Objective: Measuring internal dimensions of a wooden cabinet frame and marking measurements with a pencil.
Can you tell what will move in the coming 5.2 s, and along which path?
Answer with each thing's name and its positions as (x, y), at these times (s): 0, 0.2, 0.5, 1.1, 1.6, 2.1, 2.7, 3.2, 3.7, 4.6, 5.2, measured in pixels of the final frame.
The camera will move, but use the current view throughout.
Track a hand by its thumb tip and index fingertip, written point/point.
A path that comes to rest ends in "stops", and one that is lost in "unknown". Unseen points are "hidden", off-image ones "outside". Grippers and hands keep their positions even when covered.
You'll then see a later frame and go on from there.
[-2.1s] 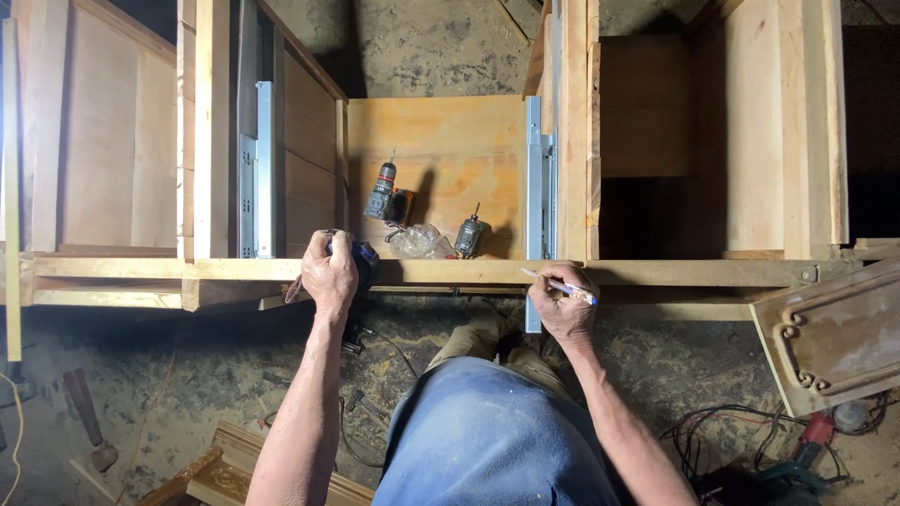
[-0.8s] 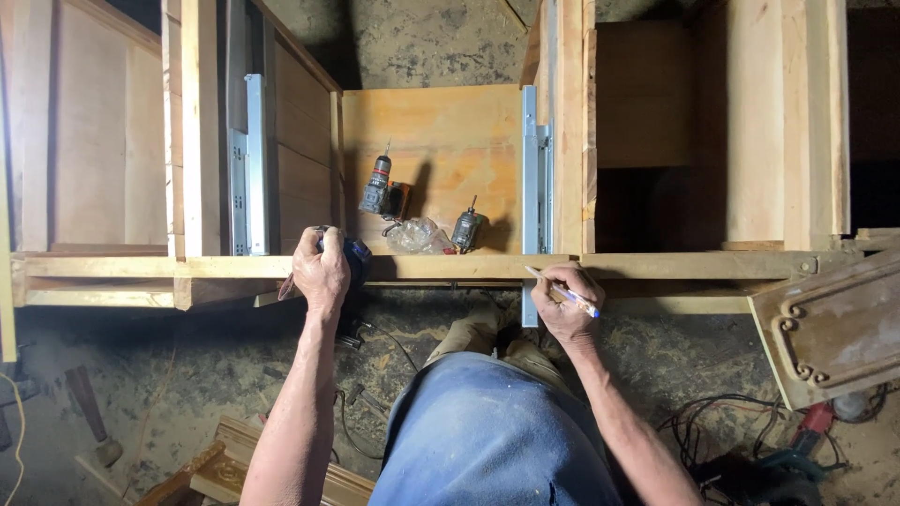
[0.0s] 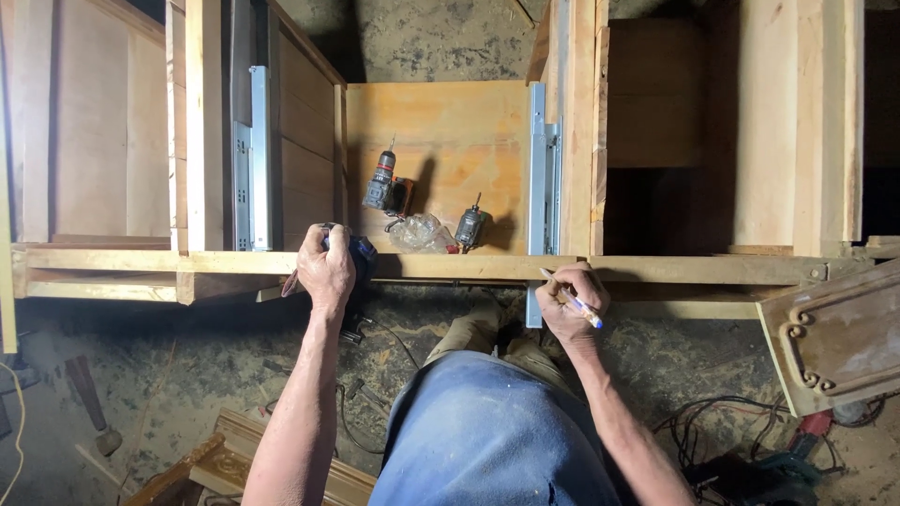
right hand: (555, 277)/(554, 285) (557, 275)/(556, 283) (559, 274)/(558, 282) (566, 278)/(568, 282) (545, 284)/(547, 291) (546, 284)/(546, 290) (536, 286)/(537, 290) (535, 285)/(538, 289) (534, 283)/(537, 288) (537, 283)/(538, 288) (543, 286)/(544, 293)

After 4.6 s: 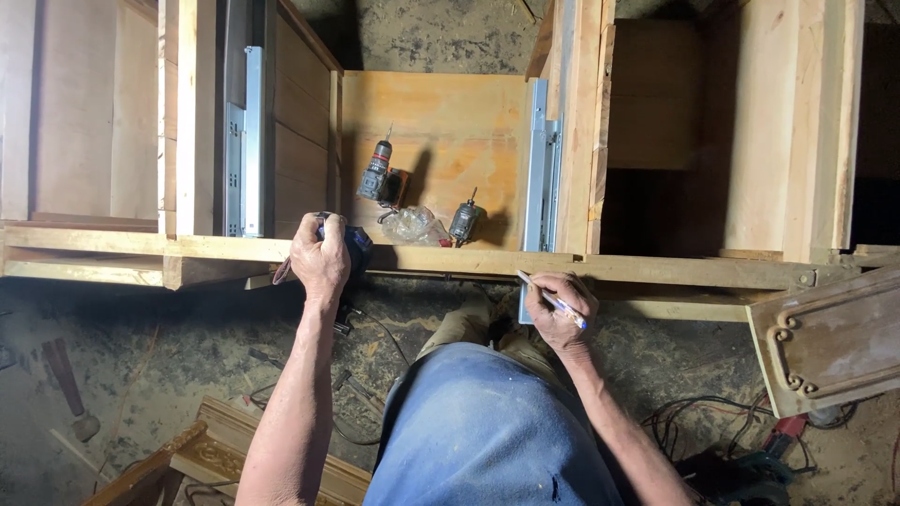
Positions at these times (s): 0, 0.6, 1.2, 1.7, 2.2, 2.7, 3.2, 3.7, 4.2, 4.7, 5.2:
blue and black tape measure: (354, 243) (354, 244) (353, 243) (343, 255) (458, 413) (422, 364) (257, 329) (208, 309) (212, 310) (221, 299) (74, 376)
white and blue pen: (554, 299) (558, 301) (562, 300) (612, 313) (542, 387) (510, 359) (557, 321) (563, 333) (558, 343) (563, 326) (602, 342)
left hand: (336, 220)/(337, 225) (334, 218)/(336, 223) (335, 218)/(337, 224) (322, 229)/(332, 228) (502, 371)/(506, 386) (473, 353)/(470, 359) (284, 310)/(273, 320) (231, 298)/(237, 302) (232, 299)/(237, 301) (234, 290)/(223, 308) (122, 340)/(108, 360)
right hand: (532, 279)/(533, 283) (537, 281)/(538, 288) (541, 281)/(542, 288) (573, 292)/(558, 281) (491, 388)/(485, 358) (461, 349)/(465, 348) (536, 311)/(536, 308) (536, 314)/(539, 317) (538, 325)/(542, 331) (542, 316)/(549, 319) (561, 325)/(568, 345)

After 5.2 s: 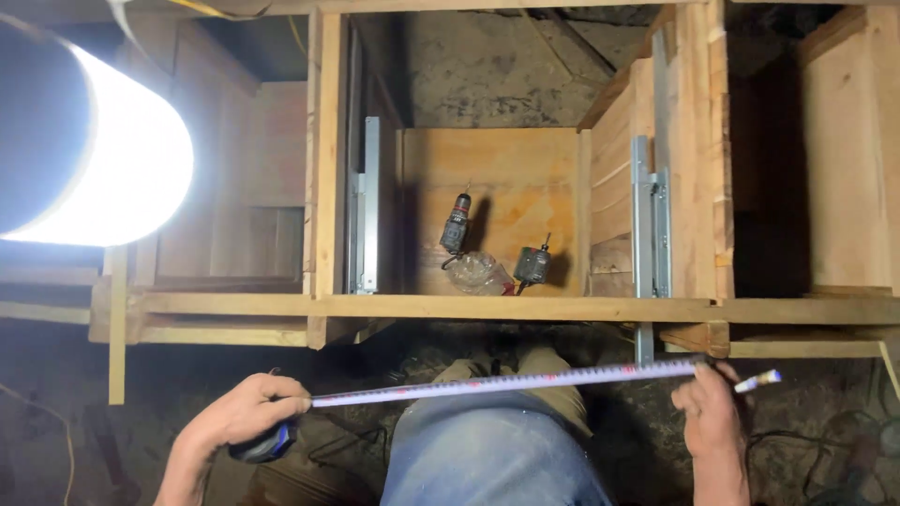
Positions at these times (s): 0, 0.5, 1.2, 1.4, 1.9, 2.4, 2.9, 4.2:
blue and black tape measure: (264, 440) (331, 295) (342, 251) (253, 240) (291, 243) (295, 245) (316, 246) (313, 242)
white and blue pen: (752, 382) (730, 255) (630, 247) (642, 245) (660, 239) stops
left hand: (305, 401)/(294, 422) (360, 270)/(362, 285) (347, 213)/(349, 237) (276, 213)/(267, 227) (293, 226)/(289, 245) (296, 265)/(307, 235) (327, 254)/(320, 244) (324, 241)/(320, 244)
right hand: (700, 367)/(714, 387) (698, 249)/(696, 244) (639, 264)/(638, 249) (649, 256)/(638, 256) (651, 257)/(643, 241) stops

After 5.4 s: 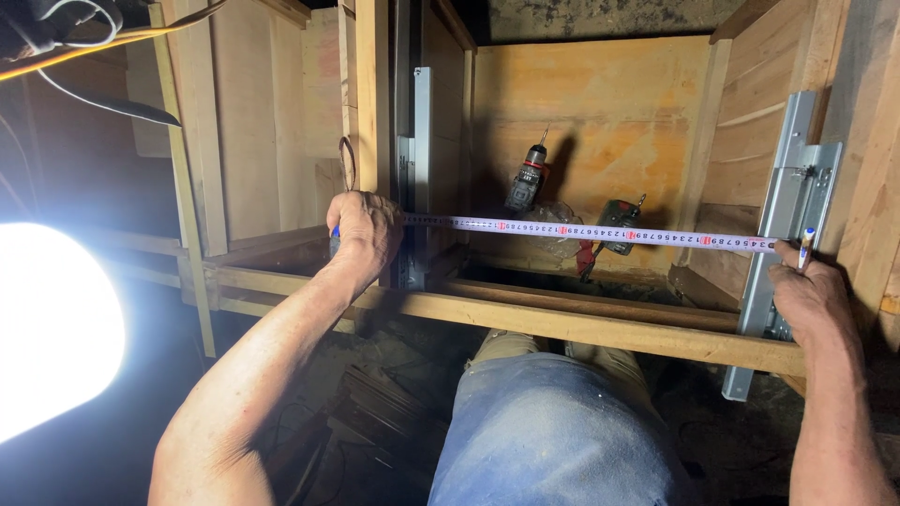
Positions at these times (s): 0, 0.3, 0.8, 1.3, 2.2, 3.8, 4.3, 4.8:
blue and black tape measure: (349, 239) (350, 239) (347, 239) (348, 238) (347, 237) (347, 244) (352, 259) (360, 248)
left hand: (360, 238)/(358, 240) (357, 236)/(359, 239) (360, 225)/(360, 243) (358, 227)/(361, 241) (361, 226)/(358, 239) (369, 222)/(366, 206) (359, 241)/(360, 238) (363, 239)/(367, 232)

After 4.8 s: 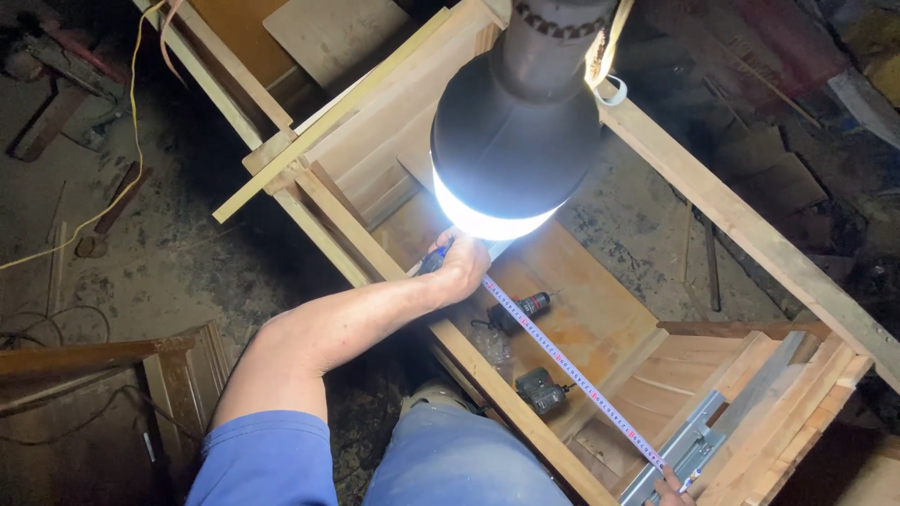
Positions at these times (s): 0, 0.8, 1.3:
blue and black tape measure: (437, 259) (476, 209) (488, 204)
metal drawer slide rail: (655, 474) (674, 451) (670, 445)
left hand: (448, 256)/(450, 253) (483, 211)/(480, 216) (507, 210)/(512, 203)

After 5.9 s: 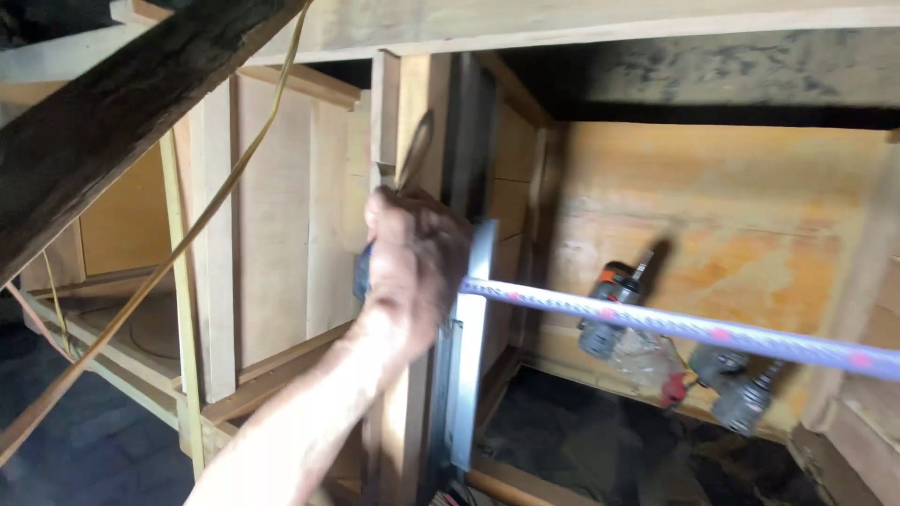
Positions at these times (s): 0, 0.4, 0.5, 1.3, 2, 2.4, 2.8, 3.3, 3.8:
blue and black tape measure: (374, 273) (391, 458) outside outside outside outside outside outside outside
left hand: (378, 250)/(393, 228) (383, 348)/(367, 355) (365, 399)/(383, 390) outside outside outside outside outside outside

